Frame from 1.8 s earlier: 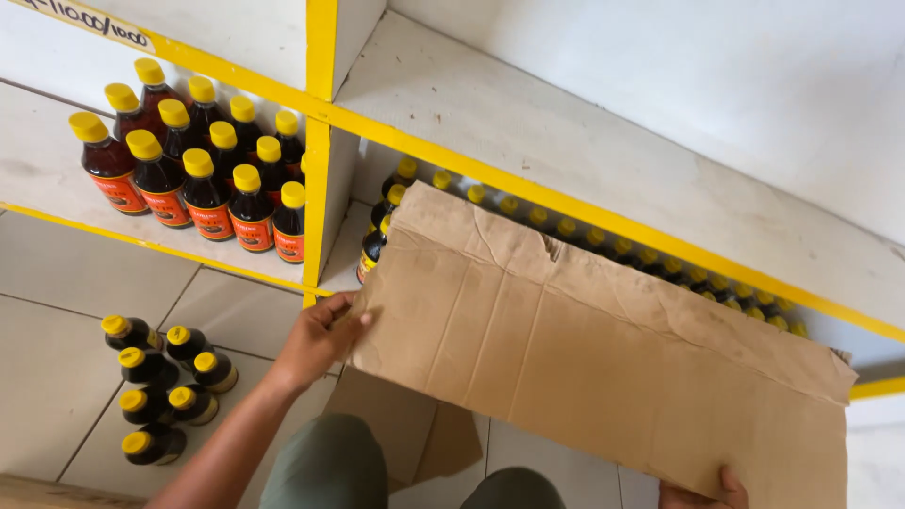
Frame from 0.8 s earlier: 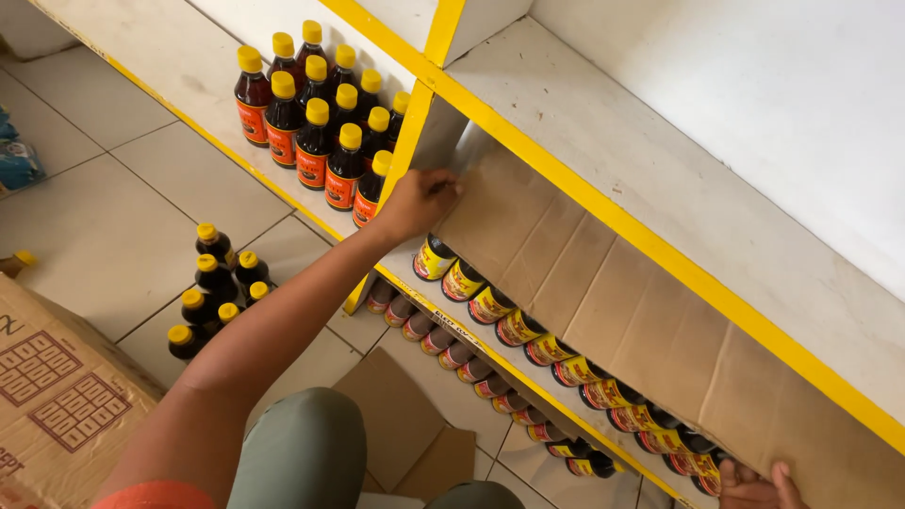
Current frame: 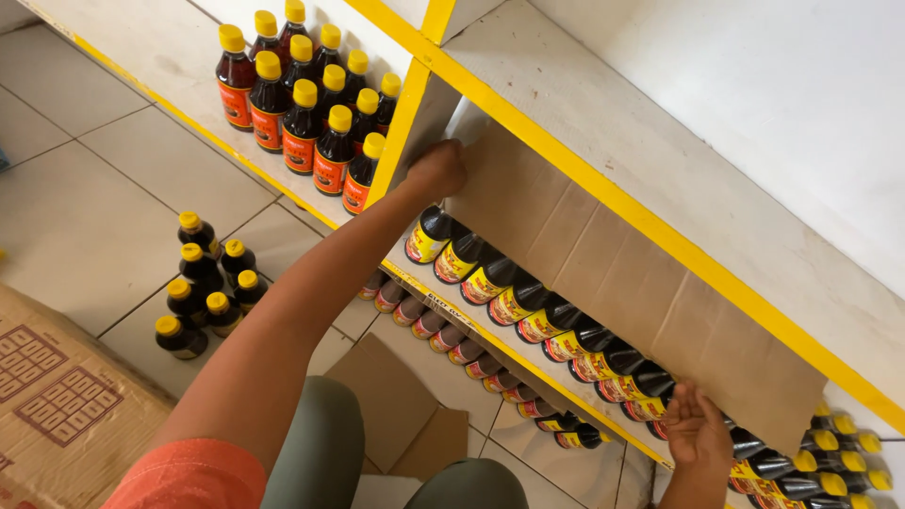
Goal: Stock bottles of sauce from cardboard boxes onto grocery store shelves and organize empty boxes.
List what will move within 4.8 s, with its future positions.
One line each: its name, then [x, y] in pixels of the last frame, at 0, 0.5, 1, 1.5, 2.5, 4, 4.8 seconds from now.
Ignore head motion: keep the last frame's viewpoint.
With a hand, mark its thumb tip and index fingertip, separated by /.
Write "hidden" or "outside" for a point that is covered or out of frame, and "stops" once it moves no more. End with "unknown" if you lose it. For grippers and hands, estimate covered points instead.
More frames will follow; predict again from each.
long cardboard sheet: [629, 276] [636, 301] [634, 307] [617, 299] stops
left hand: [463, 164]/[461, 155] [523, 133]/[512, 113] [527, 149]/[521, 111] [508, 273]/[525, 218] [512, 281]/[527, 225] [526, 259]/[536, 238] [558, 295]/[559, 265]
right hand: [705, 389]/[701, 388] [699, 410]/[712, 400] [613, 341]/[620, 291] [638, 337]/[629, 284] [608, 339]/[621, 291] [619, 346]/[635, 305] [598, 333]/[636, 308]

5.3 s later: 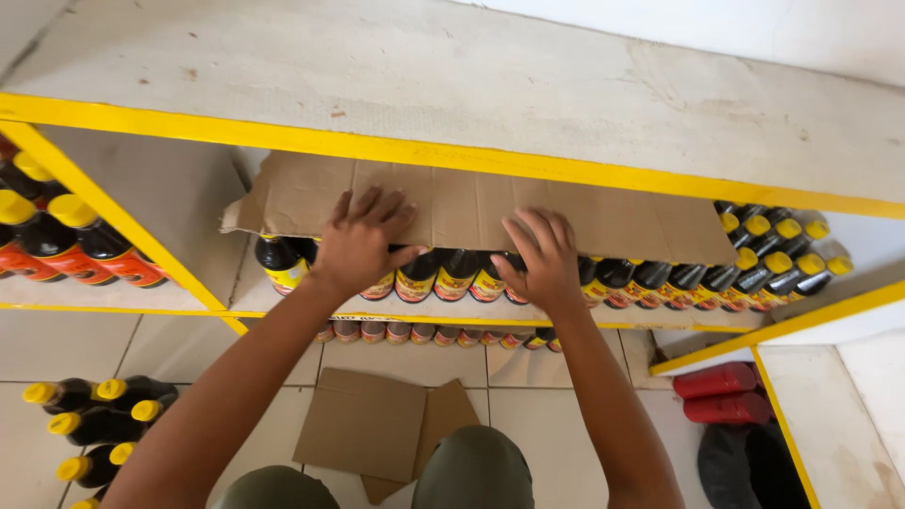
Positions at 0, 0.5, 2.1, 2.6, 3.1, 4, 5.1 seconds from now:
long cardboard sheet: [481, 212] [493, 207] [534, 292] hidden hidden [554, 287] [447, 154]
left hand: [422, 251]/[412, 209] [412, 249]/[415, 227] [419, 442]/[438, 444] [433, 493]/[431, 464] [431, 432]/[421, 373] [255, 234]/[253, 198] [237, 83]/[256, 85]
right hand: [495, 255]/[510, 222] outside [618, 364]/[573, 309] unknown

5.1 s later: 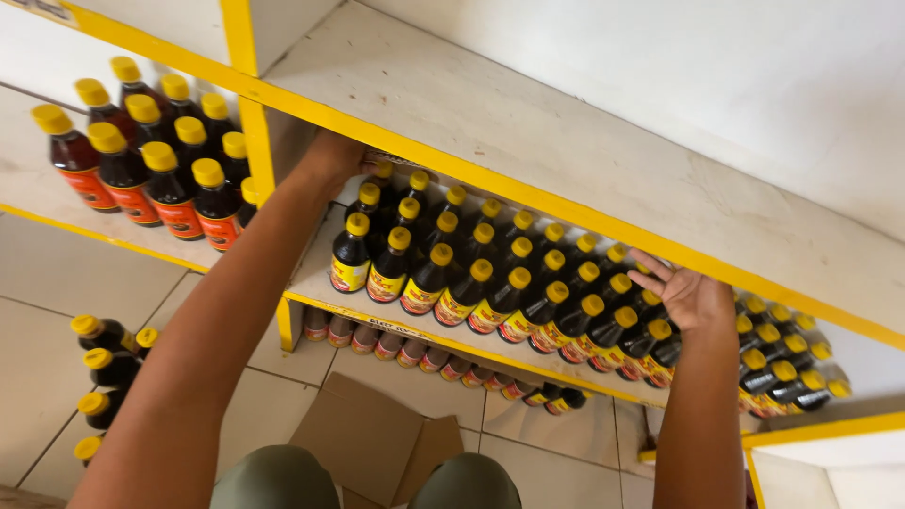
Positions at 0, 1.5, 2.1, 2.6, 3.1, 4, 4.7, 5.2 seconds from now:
long cardboard sheet: [523, 209] [565, 237] [542, 220] [541, 223] [530, 215] [547, 233] [540, 254] [537, 261]
left hand: [376, 123]/[387, 126] [379, 140]/[379, 126] [410, 167]/[407, 132] [414, 159]/[424, 127] [422, 153]/[429, 135] [412, 214]/[411, 182] [442, 205]/[424, 167] [448, 202]/[435, 161]
right hand: [715, 236]/[673, 225] [703, 281]/[695, 271] [664, 290]/[734, 267] [631, 267]/[622, 236] [625, 247]/[626, 225] [601, 285]/[595, 251] [551, 267]/[564, 239] [536, 232]/[547, 210]

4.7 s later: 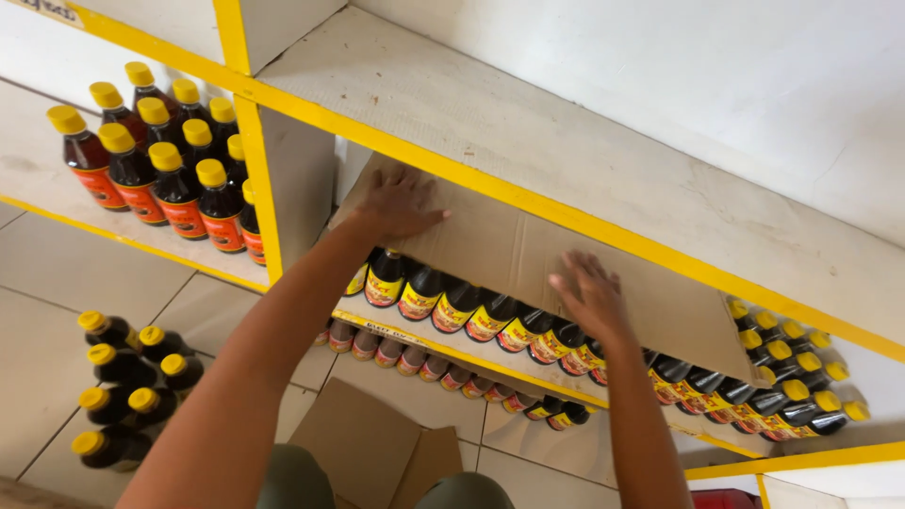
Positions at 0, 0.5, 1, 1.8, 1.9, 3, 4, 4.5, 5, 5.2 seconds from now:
long cardboard sheet: [544, 269] [542, 279] [532, 270] [525, 288] [530, 294] [554, 277] [532, 247] [502, 202] [429, 188] [429, 188]
left hand: [447, 217]/[430, 179] [452, 215]/[441, 174] [480, 231]/[471, 218] [578, 268]/[573, 251] [581, 267]/[575, 250] [432, 247]/[423, 217] [430, 233]/[421, 211] [435, 231]/[420, 214] [359, 298]/[355, 268] [232, 357]/[222, 332]
right hand: [556, 282]/[570, 254] [541, 246]/[554, 224] [598, 292]/[617, 263] [674, 292]/[680, 286] [669, 289]/[676, 282] [621, 266]/[645, 269] [530, 258]/[551, 230] [553, 242]/[551, 221] [474, 242]/[465, 220] [397, 293]/[387, 270]

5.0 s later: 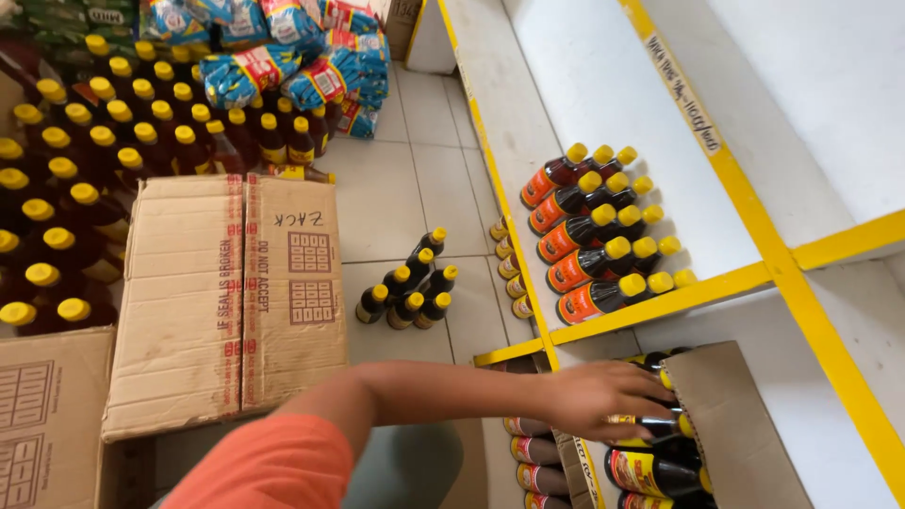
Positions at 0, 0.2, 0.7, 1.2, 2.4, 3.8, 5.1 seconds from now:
dark sauce bottle with yellow cap: [371, 304] [371, 304] [371, 304] [384, 319] [536, 377] [758, 387] [773, 380]
left hand: [640, 436]/[662, 415] [509, 354]/[517, 333] [362, 304]/[367, 283] [367, 317]/[371, 310] [523, 396]/[510, 363] [733, 406]/[734, 364] [774, 366]/[758, 368]
right hand: [731, 499]/[744, 474] [630, 450]/[642, 427] [398, 348]/[415, 325] [377, 346]/[402, 313] [531, 405]/[541, 383] [709, 396]/[752, 397] [751, 374]/[781, 369]

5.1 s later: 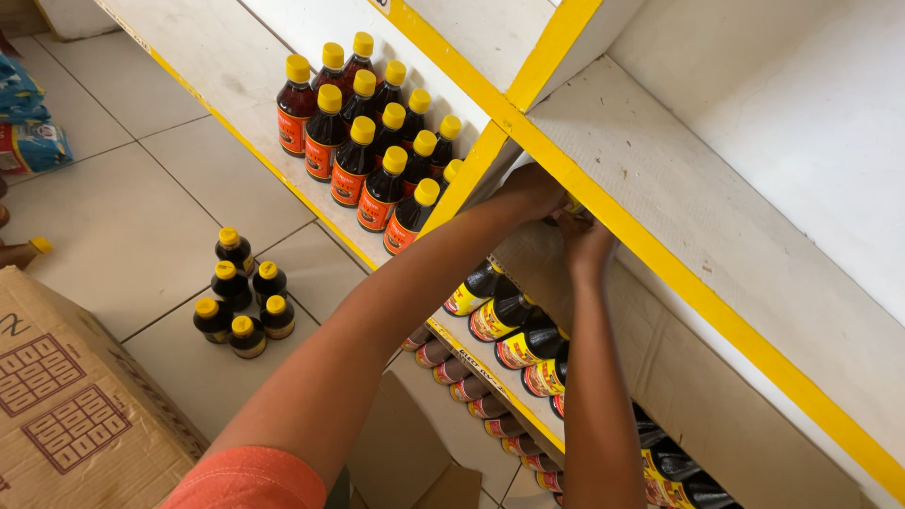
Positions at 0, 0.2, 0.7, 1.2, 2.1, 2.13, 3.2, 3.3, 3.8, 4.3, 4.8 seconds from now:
dark sauce bottle with yellow cap: [247, 336] [247, 336] [247, 336] [247, 336] [247, 336] [247, 336] [273, 385] [277, 400] [334, 393] [570, 392] [615, 321]
left hand: [569, 196]/[559, 205] [569, 196]/[563, 196] [576, 180]/[570, 185] [532, 248]/[544, 218] [258, 375]/[239, 361] [260, 376]/[241, 361] [264, 409]/[257, 383] [263, 422]/[262, 392] [315, 399]/[328, 358] [510, 375]/[533, 312] [561, 314]/[578, 264]
right hand: [557, 213]/[576, 195] [557, 212]/[578, 195] [557, 210]/[579, 193] [547, 261]/[579, 233] [269, 373]/[291, 337] [266, 373]/[288, 335] [275, 410]/[291, 374] [277, 419]/[297, 385] [323, 402]/[349, 367] [515, 371]/[557, 343] [572, 324]/[613, 303]

